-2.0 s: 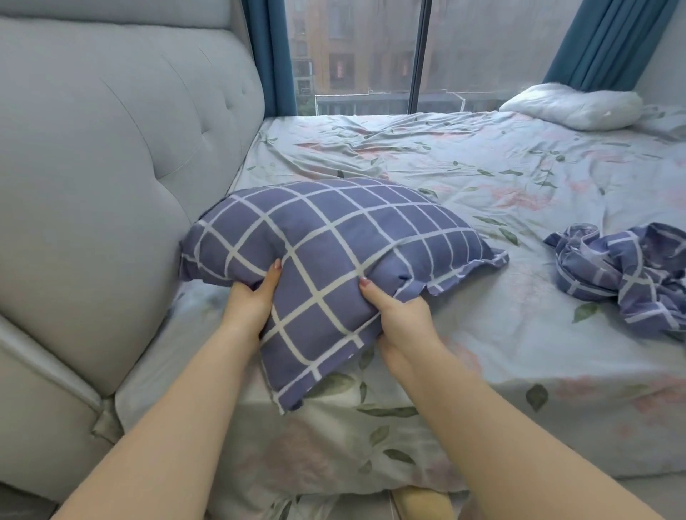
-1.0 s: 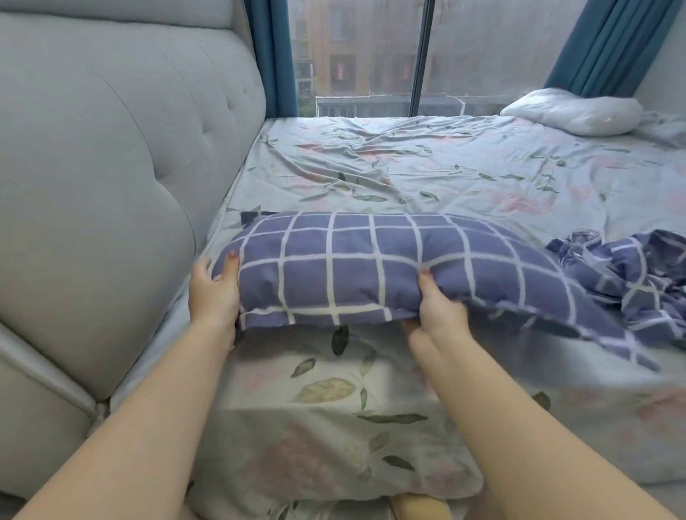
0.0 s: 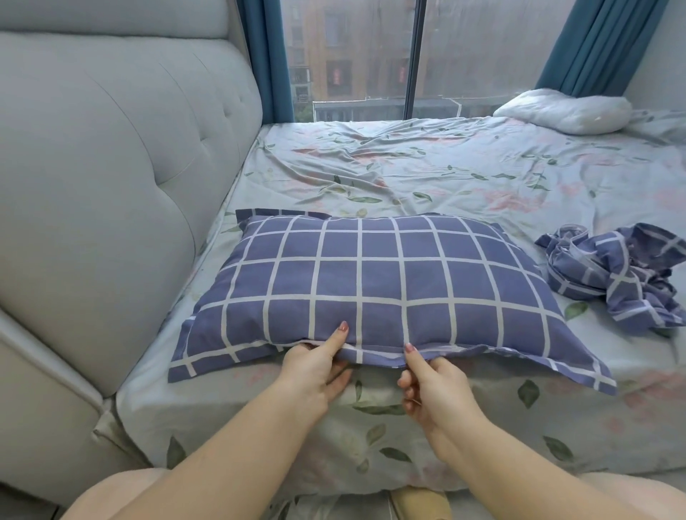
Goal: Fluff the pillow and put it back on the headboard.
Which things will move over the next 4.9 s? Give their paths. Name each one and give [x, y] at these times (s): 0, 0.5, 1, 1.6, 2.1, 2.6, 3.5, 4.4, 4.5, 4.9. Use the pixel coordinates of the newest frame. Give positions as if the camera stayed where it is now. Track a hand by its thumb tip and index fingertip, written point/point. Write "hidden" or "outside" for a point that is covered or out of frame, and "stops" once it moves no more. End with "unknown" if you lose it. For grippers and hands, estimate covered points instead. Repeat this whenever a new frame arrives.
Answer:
left hand: [352, 322]/[343, 332] [356, 335]/[344, 366] [355, 360]/[360, 302] [327, 352]/[347, 334] [343, 297]/[342, 280] [342, 267]/[338, 239] [345, 302]/[335, 275] [324, 279]/[311, 279] [317, 264]/[302, 257] [350, 295]/[349, 313]
right hand: [404, 345]/[407, 369] [411, 355]/[418, 390] [480, 346]/[480, 348] [440, 357]/[466, 361] [432, 312]/[432, 281] [411, 267]/[424, 248] [410, 286]/[421, 258] [480, 327]/[493, 311] [466, 344]/[475, 327] [487, 283]/[478, 305]

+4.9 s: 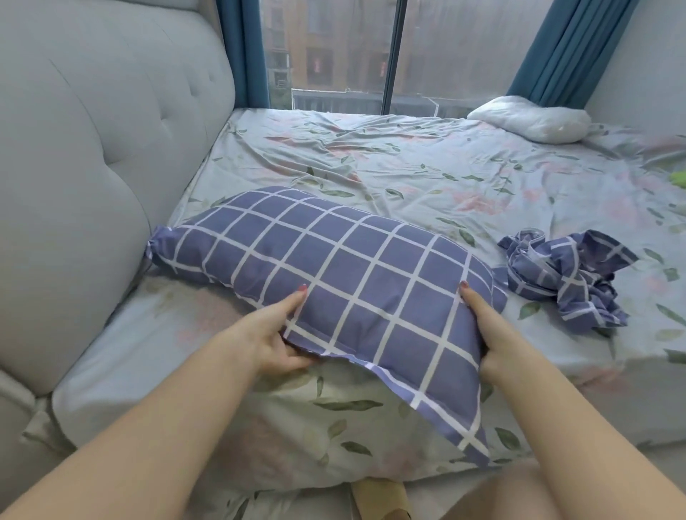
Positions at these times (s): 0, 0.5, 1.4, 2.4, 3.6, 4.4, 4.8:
purple checked pillow: [338, 279] [378, 234] [339, 248] [330, 251] [333, 237] [331, 250] [332, 238]
left hand: [314, 291]/[314, 309] [312, 204]/[305, 199] [265, 311]/[264, 309] [283, 301]/[254, 291] [317, 289]/[320, 275] [336, 313]/[308, 349] [322, 287]/[318, 289]
right hand: [449, 282]/[441, 303] [415, 277]/[419, 249] [339, 292]/[350, 307] [389, 291]/[403, 317] [354, 299]/[356, 305] [359, 331]/[365, 334] [351, 308]/[354, 309]

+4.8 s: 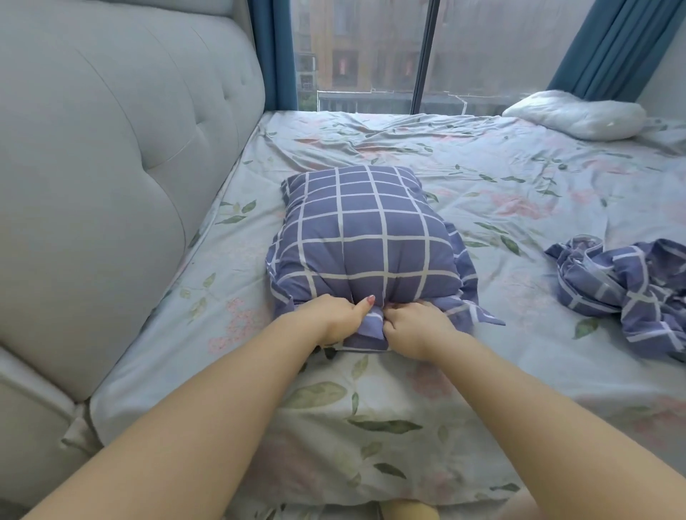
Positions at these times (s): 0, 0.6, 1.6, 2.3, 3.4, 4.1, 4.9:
purple checked pillow: [367, 244] [370, 258] [367, 254] [366, 260] [339, 285] [342, 279] [342, 275]
left hand: [356, 296]/[351, 297] [374, 341]/[382, 312] [367, 329]/[358, 332] [320, 302]/[283, 308] [346, 296]/[340, 267] [357, 327]/[349, 330] [354, 316]/[354, 288]
right hand: [386, 319]/[388, 320] [387, 350]/[384, 331] [393, 354]/[378, 353] [445, 309]/[451, 320] [388, 313]/[423, 301] [382, 350]/[393, 351] [365, 342]/[378, 334]

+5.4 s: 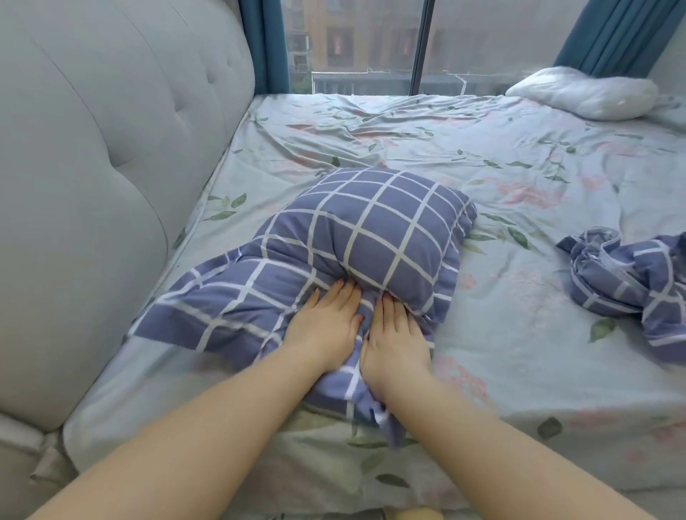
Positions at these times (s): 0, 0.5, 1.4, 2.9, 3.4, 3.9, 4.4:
purple checked pillow: [343, 268] [339, 279] [333, 292] [323, 295] [328, 299] [324, 302] [208, 275]
left hand: [354, 312]/[354, 281] [356, 329]/[354, 291] [238, 283]/[200, 313] [236, 274]/[214, 277] [240, 260]/[238, 282] [245, 225]/[251, 231] [106, 162]/[118, 169]
right hand: [369, 348]/[383, 336] [370, 355]/[385, 341] [390, 251]/[412, 265] [346, 267]/[370, 246] [411, 270]/[433, 292] [398, 255]/[401, 268] [296, 244]/[306, 242]

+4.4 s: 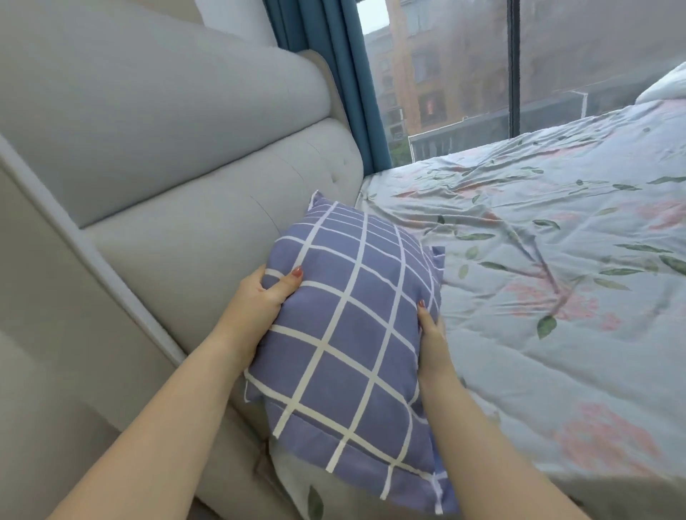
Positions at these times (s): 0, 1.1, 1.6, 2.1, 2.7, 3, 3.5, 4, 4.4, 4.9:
purple checked pillow: [354, 327] [318, 314] [299, 304] [305, 298] [302, 287] [297, 289] [298, 295] [305, 305] [306, 297] [304, 282]
left hand: [302, 263]/[305, 265] [291, 270]/[260, 250] [333, 394]/[362, 354] [309, 387]/[321, 379] [333, 337]/[325, 335] [327, 373]/[327, 358] [331, 369]/[337, 353] [314, 250]/[292, 223] [334, 214]/[307, 197] [337, 203]/[313, 191]
right hand: [415, 299]/[422, 295] [391, 334]/[382, 345] [383, 349]/[376, 371] [367, 363]/[359, 366] [377, 361]/[367, 369] [351, 374]/[335, 389] [373, 395]/[370, 392] [402, 337]/[368, 343] [421, 309]/[380, 318] [397, 306]/[361, 300]

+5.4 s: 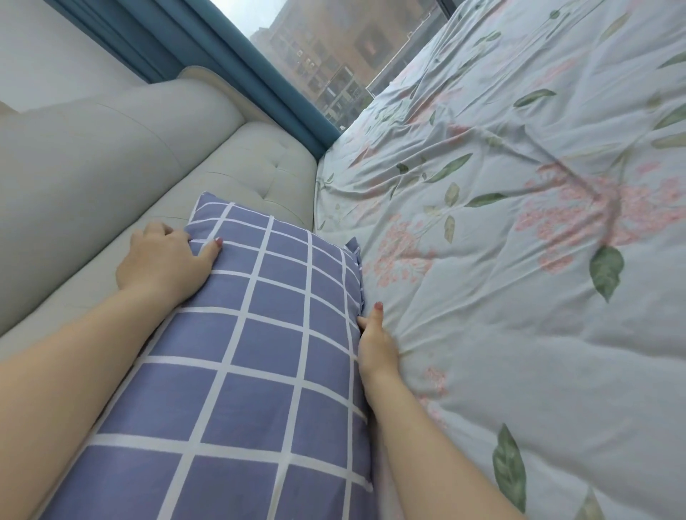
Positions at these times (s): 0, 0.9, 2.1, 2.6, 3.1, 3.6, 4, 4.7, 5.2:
purple checked pillow: [247, 359] [251, 326] [261, 323] [264, 323] [269, 329] [271, 352] [233, 427] [194, 467] [180, 483]
left hand: [217, 235]/[187, 239] [184, 212]/[183, 206] [224, 228]/[222, 213] [223, 222]/[229, 216] [227, 225]/[230, 218] [227, 232]/[217, 222] [151, 349]/[139, 325] [19, 498]/[40, 435] [39, 505]/[75, 458]
right hand: [379, 301]/[351, 313] [339, 297]/[342, 317] [362, 252]/[335, 261] [362, 233]/[330, 255] [362, 216]/[360, 234] [383, 248]/[356, 262] [392, 380]/[368, 416] outside [312, 487]/[322, 451]

